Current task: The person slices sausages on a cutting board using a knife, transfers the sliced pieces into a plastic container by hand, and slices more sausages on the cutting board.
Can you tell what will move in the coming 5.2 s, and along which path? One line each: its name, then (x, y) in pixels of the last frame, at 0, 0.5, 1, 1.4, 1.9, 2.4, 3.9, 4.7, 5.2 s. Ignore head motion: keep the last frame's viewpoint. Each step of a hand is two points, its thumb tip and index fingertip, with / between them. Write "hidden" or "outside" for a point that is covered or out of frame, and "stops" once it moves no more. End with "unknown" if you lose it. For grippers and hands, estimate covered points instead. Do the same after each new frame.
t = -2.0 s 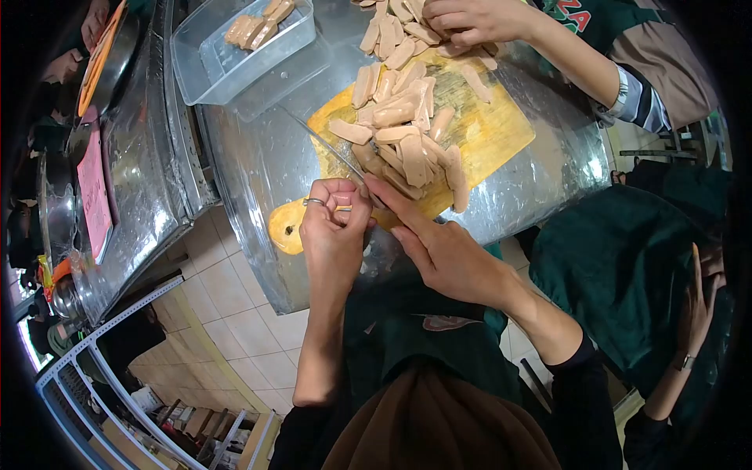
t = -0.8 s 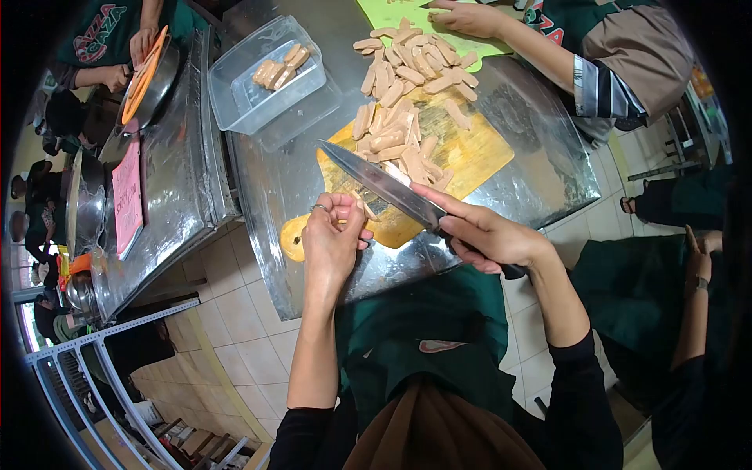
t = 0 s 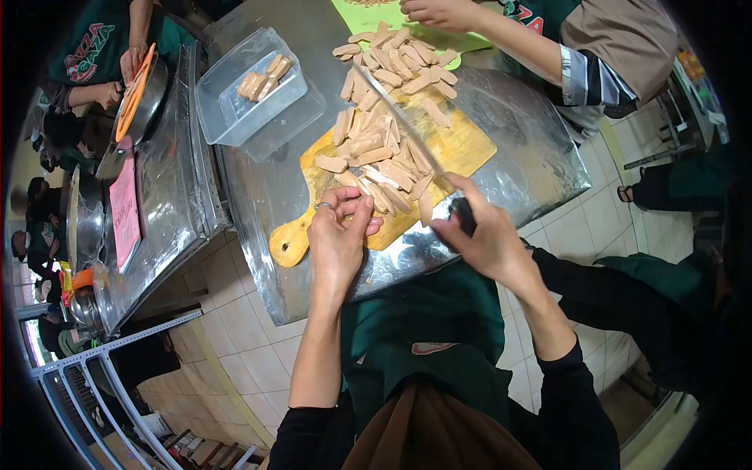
large kitchen knife with black handle: (423, 153) (421, 119) (428, 99) (461, 115) (466, 130) (455, 165) (388, 227) (386, 240) (380, 237)
short pale sausage piece: hidden hidden hidden hidden (266, 56) (236, 64) (347, 206) stops
left hand: (369, 198)/(359, 193) (383, 193)/(370, 188) (276, 137)/(276, 137) (285, 64)/(265, 59) (267, 55)/(262, 54) (231, 59)/(239, 60) (345, 207)/(334, 202) stops
right hand: (440, 227)/(446, 180) (442, 175)/(444, 131) (454, 160)/(453, 118) (476, 196)/(479, 158) (476, 204)/(482, 171) (466, 244)/(467, 204) (429, 288)/(415, 236) (449, 317)/(413, 255) (443, 314)/(406, 245)

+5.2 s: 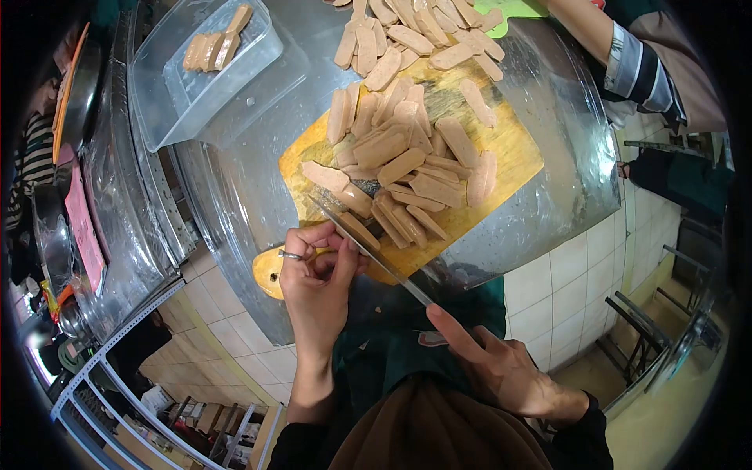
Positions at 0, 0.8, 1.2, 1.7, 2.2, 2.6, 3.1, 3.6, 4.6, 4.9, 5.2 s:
large kitchen knife with black handle: (397, 276) (366, 229) (370, 236) (381, 254) (388, 262) (372, 246) (361, 234) (386, 248) (441, 210) (441, 212) (383, 286)
short pale sausage piece: (240, 20) (240, 20) (240, 20) (240, 20) (240, 20) (240, 20) (240, 20) (240, 20) (240, 20) (245, 13) outside
left hand: (350, 239)/(333, 227) (353, 235)/(338, 225) (352, 238)/(338, 228) (349, 237)/(335, 226) (348, 240)/(336, 227) (349, 239)/(338, 230) (349, 239)/(337, 229) (350, 235)/(338, 228) (179, 85)/(177, 79) (250, 14)/(233, 14) outside
right hand: (465, 362)/(436, 306) (423, 309)/(401, 249) (430, 312)/(406, 259) (439, 328)/(422, 274) (451, 341)/(429, 285) (427, 322)/(405, 264) (420, 306)/(399, 247) (455, 308)/(424, 262) (463, 268)/(442, 222) (461, 285)/(448, 225) (435, 347)/(413, 292)

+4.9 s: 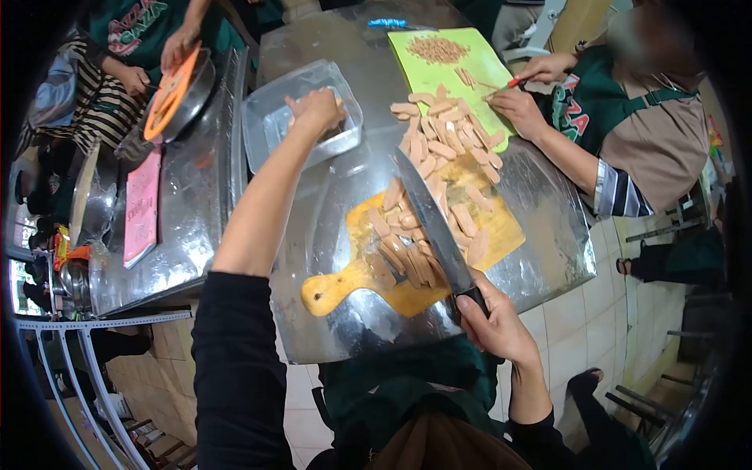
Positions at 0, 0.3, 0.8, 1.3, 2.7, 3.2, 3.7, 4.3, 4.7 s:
large kitchen knife with black handle: (449, 256) (405, 303) (422, 290) (421, 290) (415, 305) (409, 308) (406, 303) (398, 280) (403, 284)
short pale sausage piece: (336, 103) (329, 88) (376, 266) (391, 279) stops
left hand: (340, 105)/(327, 101) (334, 87)/(322, 86) (375, 263)/(366, 245) (391, 281)/(378, 267) (386, 280)/(376, 273) (386, 284)/(375, 274) (388, 281)/(378, 272) (387, 280)/(377, 273) (384, 275)/(378, 273)
right hand: (459, 304)/(452, 268) (436, 358)/(425, 310) (449, 339)/(440, 297) (445, 341)/(437, 296) (452, 370)/(442, 318) (450, 368)/(435, 317) (443, 362)/(432, 310) (432, 338)/(424, 291) (439, 344)/(431, 295)

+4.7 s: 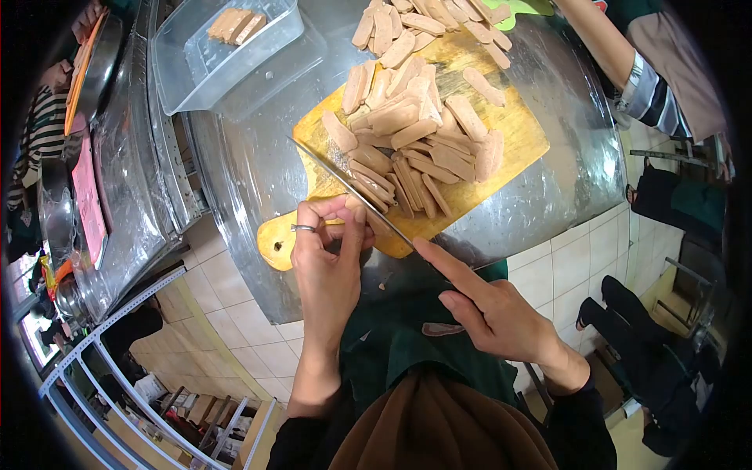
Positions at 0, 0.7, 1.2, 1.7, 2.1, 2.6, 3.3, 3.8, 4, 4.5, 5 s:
large kitchen knife with black handle: (385, 221) (397, 240) (384, 232) (379, 222) (377, 217) (368, 205) (409, 223) (463, 183) (454, 168) (461, 159) (457, 156)
short pale sausage piece: (368, 217) (368, 219) (369, 217) (371, 218) (368, 219) (373, 220) (370, 210) (341, 185) stops
left hand: (357, 209)/(349, 206) (357, 209)/(348, 205) (358, 211)/(350, 204) (358, 210)/(350, 202) (358, 214)/(350, 207) (361, 212)/(352, 207) (355, 206)/(349, 201) (326, 172)/(324, 167) (301, 161)/(302, 157) (236, 9)/(212, 14) (248, 19)/(238, 25)
right hand: (443, 302)/(428, 236) (451, 321)/(435, 258) (438, 310)/(421, 250) (431, 304)/(416, 245) (425, 302)/(411, 239) (420, 282)/(404, 221) (440, 259)/(417, 210) (494, 226)/(464, 176) (492, 225)/(464, 177) (493, 226)/(475, 172) (485, 224)/(469, 171)

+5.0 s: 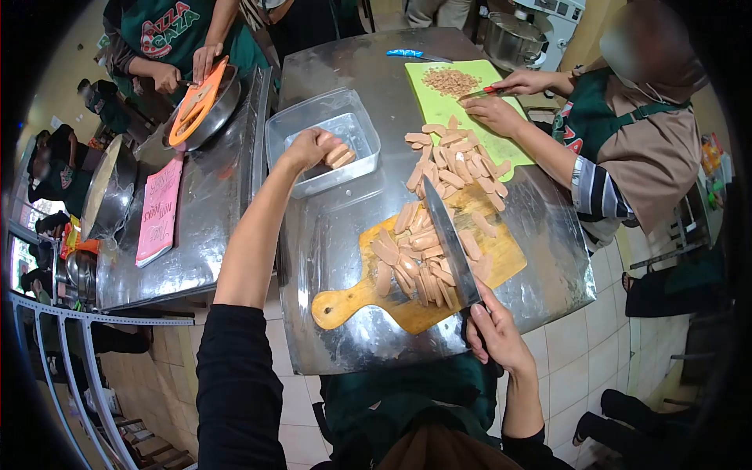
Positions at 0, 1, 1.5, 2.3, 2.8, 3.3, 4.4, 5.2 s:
large kitchen knife with black handle: (459, 266) (395, 323) (420, 310) (423, 323) (421, 323) (415, 328) (393, 299) (397, 297)
short pale sausage piece: (325, 143) (297, 212) (375, 294) (391, 294) stops
left hand: (339, 142)/(329, 143) (291, 180)/(292, 187) (379, 264)/(372, 263) (385, 294)/(374, 286) stops
right hand: (473, 308)/(466, 277) (406, 359)/(406, 314) (430, 349)/(433, 307) (438, 365)/(437, 325) (442, 380)/(443, 336) (448, 389)/(438, 347) (424, 357)/(418, 311) (429, 351)/(422, 308)

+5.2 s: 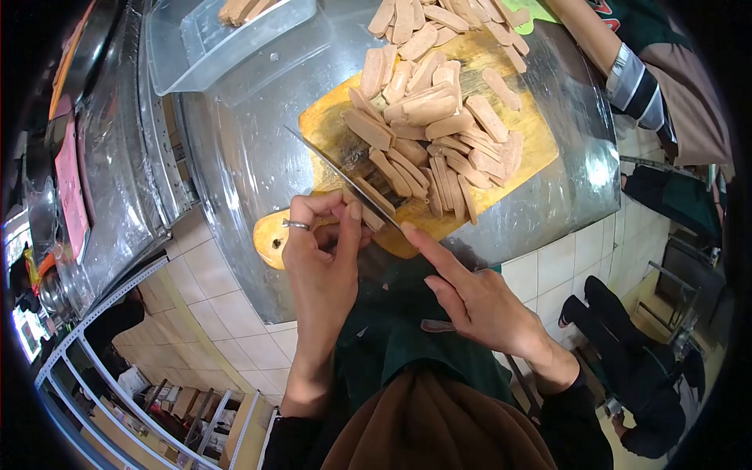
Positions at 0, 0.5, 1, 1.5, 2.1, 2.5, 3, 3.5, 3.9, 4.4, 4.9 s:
large kitchen knife with black handle: (376, 208) (379, 213) (405, 250) (399, 242) (384, 225) (369, 217) (364, 213) (428, 203) (477, 187) (494, 171) (491, 176)
short pale sausage piece: (364, 209) (367, 214) (367, 222) (368, 218) (365, 218) (366, 220) (366, 220) (367, 218) (368, 173) (355, 175) (355, 175)
left hand: (354, 205)/(343, 199) (354, 202)/(343, 197) (354, 206)/(345, 200) (354, 206)/(344, 199) (352, 205)/(345, 202) (353, 207)/(344, 202) (354, 207)/(345, 201) (356, 205)/(346, 198) (354, 161)/(344, 157) (234, 2)/(217, 0) outside
right hand: (433, 287)/(418, 226) (440, 276)/(416, 226) (455, 326)/(445, 267) (451, 318)/(440, 263) (435, 308)/(422, 249) (419, 294)/(404, 234) (410, 285)/(394, 222) (455, 237)/(433, 182) (507, 236)/(485, 181) (518, 239)/(502, 178) (514, 239)/(498, 181)

